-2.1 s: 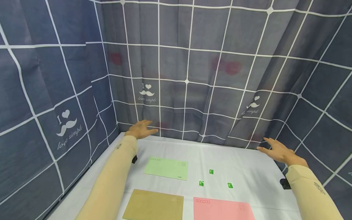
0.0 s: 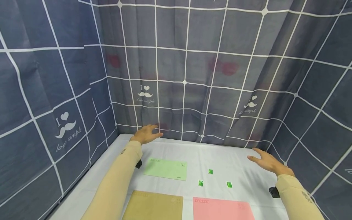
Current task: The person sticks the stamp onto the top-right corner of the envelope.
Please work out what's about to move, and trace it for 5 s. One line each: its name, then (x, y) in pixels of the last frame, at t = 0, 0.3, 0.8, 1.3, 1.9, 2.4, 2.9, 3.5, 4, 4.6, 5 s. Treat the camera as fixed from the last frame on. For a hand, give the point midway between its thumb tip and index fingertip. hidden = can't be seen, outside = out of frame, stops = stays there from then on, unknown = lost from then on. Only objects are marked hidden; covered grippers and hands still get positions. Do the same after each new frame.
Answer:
left hand: (158, 131) (159, 133) (159, 133) (161, 133) (165, 134) unknown

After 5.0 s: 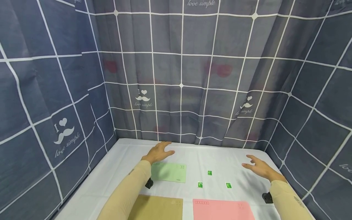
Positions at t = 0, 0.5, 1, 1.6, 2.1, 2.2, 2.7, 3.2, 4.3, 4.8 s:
left hand: (171, 148) (172, 148) (174, 149) (175, 151) (178, 151) (179, 151) (181, 153) (182, 155) (185, 159) (186, 161)
right hand: (245, 161) (245, 163) (244, 164) (243, 164) (243, 165) (242, 165) (241, 164) (240, 164) (238, 168) (237, 169)

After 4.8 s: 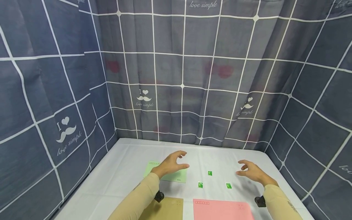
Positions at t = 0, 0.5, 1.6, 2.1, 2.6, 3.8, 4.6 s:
left hand: (187, 161) (189, 165) (195, 172) (198, 174) (200, 178) (204, 190) (208, 199)
right hand: (237, 170) (236, 171) (234, 174) (233, 175) (233, 177) (232, 178) (233, 180)

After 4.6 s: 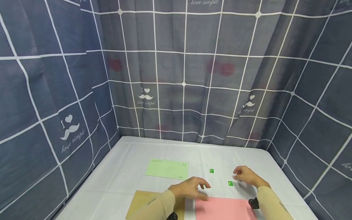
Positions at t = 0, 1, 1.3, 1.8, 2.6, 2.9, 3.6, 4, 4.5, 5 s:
left hand: (209, 197) (210, 200) (210, 202) (210, 204) (208, 208) (208, 209) stops

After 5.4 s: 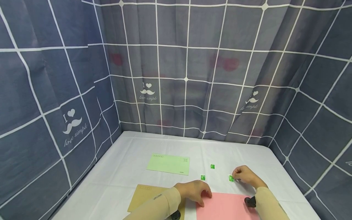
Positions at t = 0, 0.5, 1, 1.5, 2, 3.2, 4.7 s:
small green stamp: (232, 178) (233, 179) (233, 179) (235, 181) (236, 183) (236, 187) (237, 192)
right hand: (234, 179) (235, 179) (236, 179) (237, 181) (238, 183) (238, 186) (240, 193)

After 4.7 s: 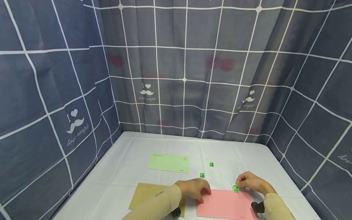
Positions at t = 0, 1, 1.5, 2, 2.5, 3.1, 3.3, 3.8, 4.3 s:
left hand: (206, 202) (206, 202) (206, 202) (206, 202) (206, 202) (206, 201) (207, 200) (206, 195) (199, 188)
right hand: (238, 189) (238, 193) (238, 194) (238, 194) (239, 194) (237, 192) (237, 191) (233, 184) (222, 178)

